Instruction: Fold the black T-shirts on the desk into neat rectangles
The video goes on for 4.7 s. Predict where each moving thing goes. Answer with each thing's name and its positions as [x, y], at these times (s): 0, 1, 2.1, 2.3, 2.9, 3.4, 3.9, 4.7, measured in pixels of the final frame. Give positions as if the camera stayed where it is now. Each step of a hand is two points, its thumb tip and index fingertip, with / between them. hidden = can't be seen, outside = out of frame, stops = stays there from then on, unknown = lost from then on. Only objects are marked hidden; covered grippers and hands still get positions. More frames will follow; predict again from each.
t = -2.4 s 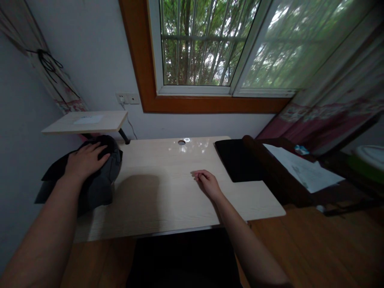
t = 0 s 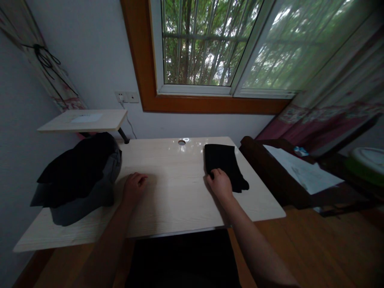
black T-shirt with pink lettering: [224, 166] [202, 172] [198, 170] [185, 173] [183, 175] [185, 170] stops
left hand: [144, 180]/[147, 179] [142, 182]/[147, 180] [143, 182]/[147, 179] [142, 181]/[146, 176] [151, 182]/[154, 179] [153, 186]/[159, 180] [152, 185]/[160, 177] [150, 183]/[158, 175]
right hand: [211, 175]/[211, 174] [217, 175]/[217, 169] [175, 182]/[170, 178] [155, 206]/[149, 203] [192, 197]/[189, 183] [211, 176]/[207, 165] [178, 173]/[174, 164] [211, 172]/[206, 170]

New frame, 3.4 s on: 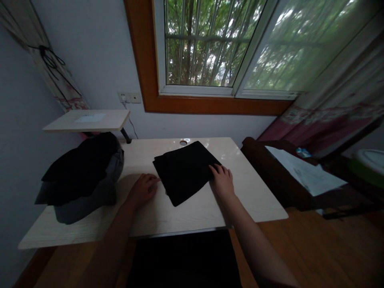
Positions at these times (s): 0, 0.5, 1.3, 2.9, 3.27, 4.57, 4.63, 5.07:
black T-shirt with pink lettering: [187, 170] [188, 170] [188, 171] [191, 169] [187, 170] [187, 182] [187, 182] [184, 177]
left hand: [155, 186]/[161, 180] [154, 185]/[162, 177] [152, 183]/[160, 175] [153, 155]/[155, 152] [129, 153]/[125, 148] [169, 161]/[168, 162] [170, 163]/[170, 163] [146, 149]/[147, 148]
right hand: [213, 176]/[209, 166] [180, 173]/[176, 164] [213, 173]/[208, 170] [233, 155]/[232, 154] unknown

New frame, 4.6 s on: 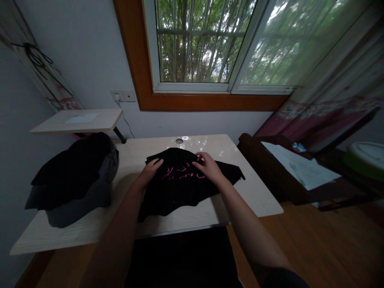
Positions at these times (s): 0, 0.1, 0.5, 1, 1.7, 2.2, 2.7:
black T-shirt with pink lettering: [183, 181] [183, 181] [180, 175] [179, 166] [177, 166] [183, 165] [189, 174]
left hand: [164, 160]/[164, 161] [165, 162]/[166, 162] [141, 149]/[142, 148] unknown
right hand: [193, 164]/[194, 158] [191, 163]/[194, 151] [210, 148]/[208, 152] [234, 147]/[238, 146] [183, 172]/[181, 164] [198, 152]/[194, 149] [202, 150]/[188, 151]

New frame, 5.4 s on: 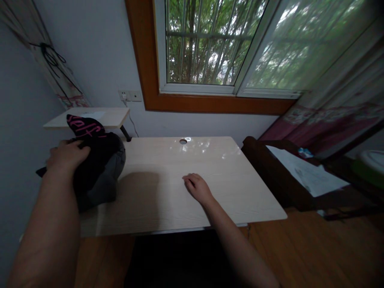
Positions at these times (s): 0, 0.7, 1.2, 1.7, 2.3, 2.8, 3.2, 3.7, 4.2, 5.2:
black T-shirt with pink lettering: [84, 150] [82, 153] [81, 156] [83, 157] [81, 157] [78, 157] stops
left hand: [90, 147]/[82, 142] [95, 145]/[95, 134] [98, 143]/[96, 135] [101, 144]/[98, 136] [88, 146]/[88, 141] [113, 173]/[117, 165] [140, 190]/[145, 183] [146, 194]/[150, 185] [147, 188]/[149, 178] [147, 180]/[148, 172]
right hand: [187, 181]/[183, 180] [187, 180]/[183, 180] [187, 180]/[182, 180] [188, 184]/[183, 184] [190, 199]/[186, 198] [191, 199]/[186, 198] [190, 199]/[185, 196] [190, 198]/[185, 195] [196, 180]/[192, 177] [194, 177]/[191, 171]

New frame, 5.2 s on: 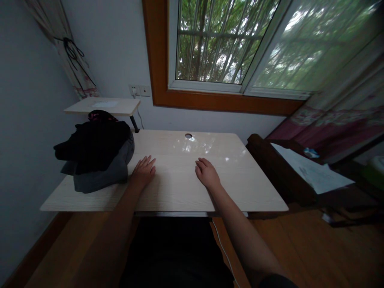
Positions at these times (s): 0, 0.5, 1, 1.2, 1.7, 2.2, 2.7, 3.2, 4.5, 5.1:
left hand: [153, 168]/[155, 160] [153, 168]/[155, 160] [153, 167]/[154, 160] [153, 167]/[154, 161] [153, 167]/[155, 161] [153, 167]/[155, 161] [154, 168]/[155, 161] [175, 172]/[181, 164] stops
right hand: [198, 167]/[196, 162] [198, 168]/[195, 162] [198, 167]/[196, 162] [199, 167]/[196, 162] [199, 167]/[197, 161] [198, 167]/[196, 161] [198, 168]/[196, 163] [176, 174]/[169, 165] stops

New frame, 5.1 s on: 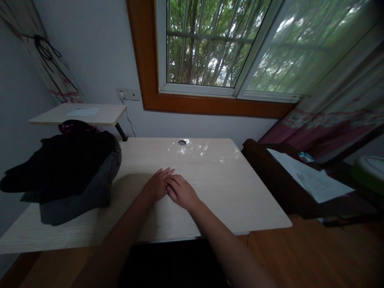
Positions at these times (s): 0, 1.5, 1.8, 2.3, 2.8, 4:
right hand: [169, 189]/[163, 181] [173, 192]/[172, 172] [173, 192]/[172, 173] unknown

